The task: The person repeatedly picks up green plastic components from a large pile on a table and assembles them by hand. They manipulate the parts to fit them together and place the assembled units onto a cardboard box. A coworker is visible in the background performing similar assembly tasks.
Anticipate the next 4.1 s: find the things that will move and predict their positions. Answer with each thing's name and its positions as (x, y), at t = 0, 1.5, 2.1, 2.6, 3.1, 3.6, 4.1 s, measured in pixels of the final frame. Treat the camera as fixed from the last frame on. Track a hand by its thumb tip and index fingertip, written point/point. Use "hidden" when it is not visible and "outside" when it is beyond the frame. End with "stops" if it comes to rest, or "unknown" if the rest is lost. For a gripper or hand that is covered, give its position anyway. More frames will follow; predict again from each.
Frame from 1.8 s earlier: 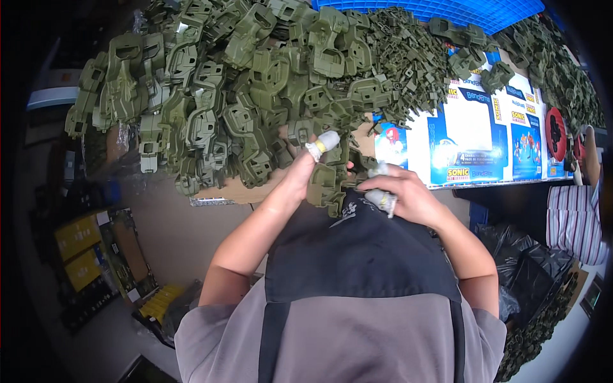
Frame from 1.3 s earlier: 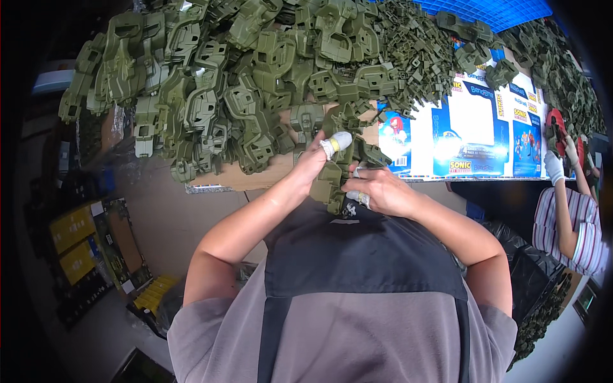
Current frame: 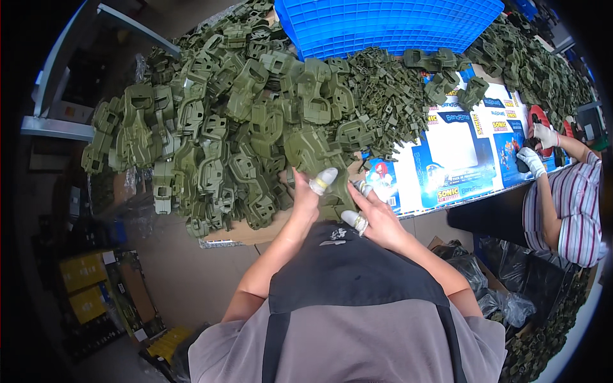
green plastic toy body half: (318, 168) (343, 215) (347, 220) (349, 222) (359, 185) (374, 202) (477, 135)
green plastic toy body half: (330, 187) (345, 219) (351, 224) (351, 225) (361, 188) (373, 206) (477, 137)
left hand: (329, 173)/(309, 155) (323, 228)/(318, 190) (335, 231)/(340, 197) (342, 233)/(343, 202) (354, 207)/(346, 160) (350, 226)/(342, 178) (315, 106)/(307, 78)
right hand: (347, 215)/(348, 182) (386, 218)/(380, 190) (349, 224)/(336, 177) (357, 225)/(335, 192) (372, 204)/(371, 147) (400, 221)/(407, 180) (465, 156)/(476, 156)

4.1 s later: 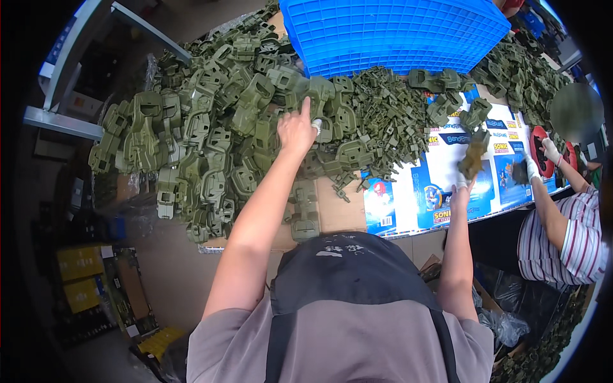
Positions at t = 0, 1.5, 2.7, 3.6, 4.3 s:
green plastic toy body half: hidden (294, 206) (324, 230) (312, 216) (328, 227)
left hand: (312, 126)/(305, 98) (267, 201)/(295, 190) (336, 231)/(341, 203) (303, 196)/(316, 195) (330, 211)/(333, 204)
right hand: (461, 175)/(472, 174) (344, 198)/(343, 190) (366, 215)/(353, 206) (382, 196)/(384, 189) (352, 256)/(336, 250)

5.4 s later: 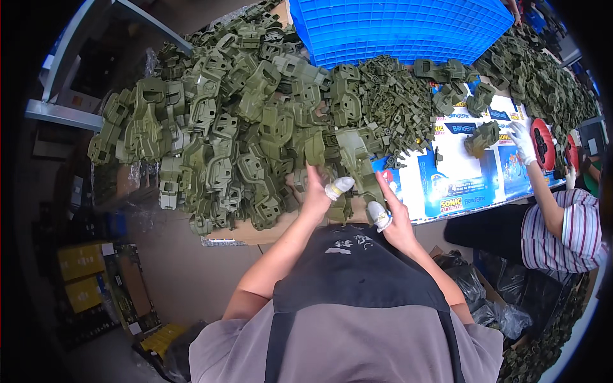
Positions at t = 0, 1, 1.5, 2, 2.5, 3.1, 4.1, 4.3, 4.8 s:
green plastic toy body half: (352, 168) (370, 203) (355, 226) (352, 225) (342, 217) (341, 206) (341, 192) (384, 201) (419, 210)
green plastic toy body half: (358, 174) (366, 207) (356, 232) (355, 230) (345, 222) (332, 209) (347, 196) (377, 205) (406, 214)
left hand: (350, 183)/(316, 149) (357, 209)/(365, 161) (350, 237)/(364, 203) (339, 229)/(360, 203) (324, 231)/(319, 192) (321, 231)/(317, 203) (349, 209)/(319, 159) (355, 218)/(358, 177) (341, 232)/(331, 177)
right hand: (371, 208)/(380, 172) (375, 215)/(374, 184) (368, 235)/(364, 208) (369, 230)/(361, 210) (381, 225)/(380, 202) (335, 225)/(319, 199) (360, 194)/(366, 145) (375, 217)/(366, 169) (403, 226)/(404, 187)

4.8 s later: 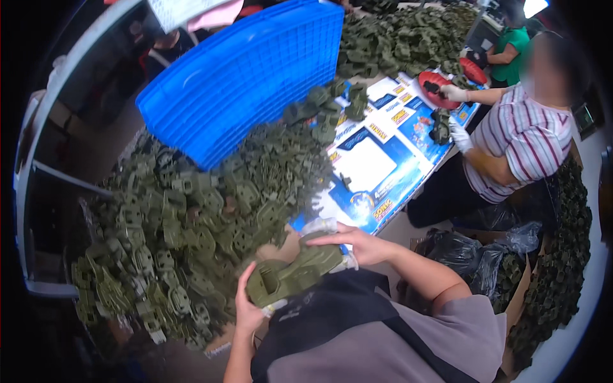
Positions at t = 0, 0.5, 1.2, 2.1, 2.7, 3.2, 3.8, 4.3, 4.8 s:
green plastic toy body half: (295, 272) (376, 149) (372, 120) stops
green plastic toy body half: (297, 276) (377, 151) (372, 122) stops
green plastic toy body half: hidden hidden (279, 244) (260, 273) (276, 278) (282, 287) (285, 286) (268, 277) (285, 278)
green plastic toy body half: hidden hidden (288, 246) (317, 200) stops
left hand: (287, 300)/(255, 263) (269, 255)/(253, 227) (270, 266)/(271, 258) (248, 268)/(254, 256) (274, 269)/(270, 251) (290, 279)/(287, 259) (293, 280)/(289, 261) (252, 266)/(269, 261) (276, 260)/(285, 257)
right hand: (331, 269)/(308, 242) (389, 162)/(383, 162) (298, 247)/(287, 231) (323, 256)/(316, 248) (320, 260)/(310, 252) (312, 260)/(298, 255) (308, 262)/(298, 257) (359, 182)/(354, 174) (321, 288)/(306, 288)

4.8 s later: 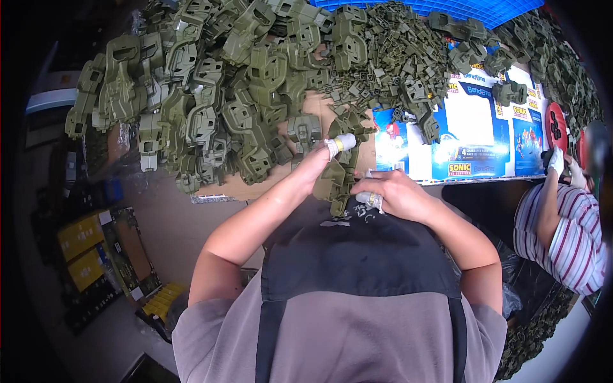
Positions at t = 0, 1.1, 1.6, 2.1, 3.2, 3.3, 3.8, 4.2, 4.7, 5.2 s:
green plastic toy body half: (342, 163) (361, 121) (336, 121) (362, 189) (338, 172) (348, 179) (359, 151) (390, 158) (411, 138) (486, 84)
green plastic toy body half: (420, 111) (364, 131) (335, 128) (361, 191) (342, 176) (352, 182) (361, 154) (387, 163) (408, 142) (487, 87)
green plastic toy body half: hidden hidden hidden (350, 38) (350, 38) (350, 38) (350, 38) (350, 38) (350, 38) (340, 30)
left hand: (345, 137)/(353, 140) (352, 132)/(327, 96) (330, 126)/(308, 104) (354, 193)/(367, 158) (333, 186)/(336, 147) (339, 187)/(344, 150) (362, 169)/(321, 108) (344, 183)/(333, 117) (366, 150)/(348, 89) (327, 45)/(320, 33)
right hand: (373, 198)/(358, 189) (371, 161)/(381, 122) (366, 161)/(365, 134) (374, 194)/(369, 161) (346, 184)/(336, 137) (355, 176)/(341, 135) (376, 147)/(384, 100) (403, 178)/(416, 126) (425, 166)/(429, 143) (472, 110)/(489, 107)

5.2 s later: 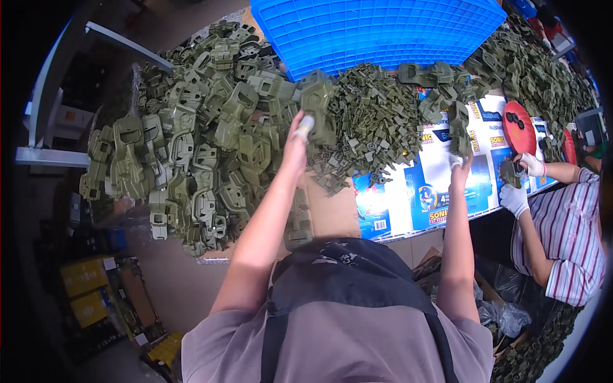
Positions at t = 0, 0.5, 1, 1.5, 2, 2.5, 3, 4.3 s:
green plastic toy body half: (317, 105) (308, 205) (296, 219) (312, 224) (316, 239) (319, 247) (316, 236) (326, 238)
green plastic toy body half: (319, 110) (314, 214) (348, 224) stops
left hand: (307, 121)/(301, 108) (319, 235)/(284, 198) (273, 209)/(301, 204) (310, 210)/(305, 192) (330, 230)/(338, 209) (335, 247)/(341, 224) (324, 225)/(330, 208) (330, 215)/(342, 213)
right hand: (450, 156)/(466, 148) (327, 232)/(332, 195) (383, 191)/(383, 176) (386, 260)/(369, 252) (357, 226)/(354, 218) (358, 235)/(351, 226) (362, 221)/(356, 210) (350, 261)/(336, 257)

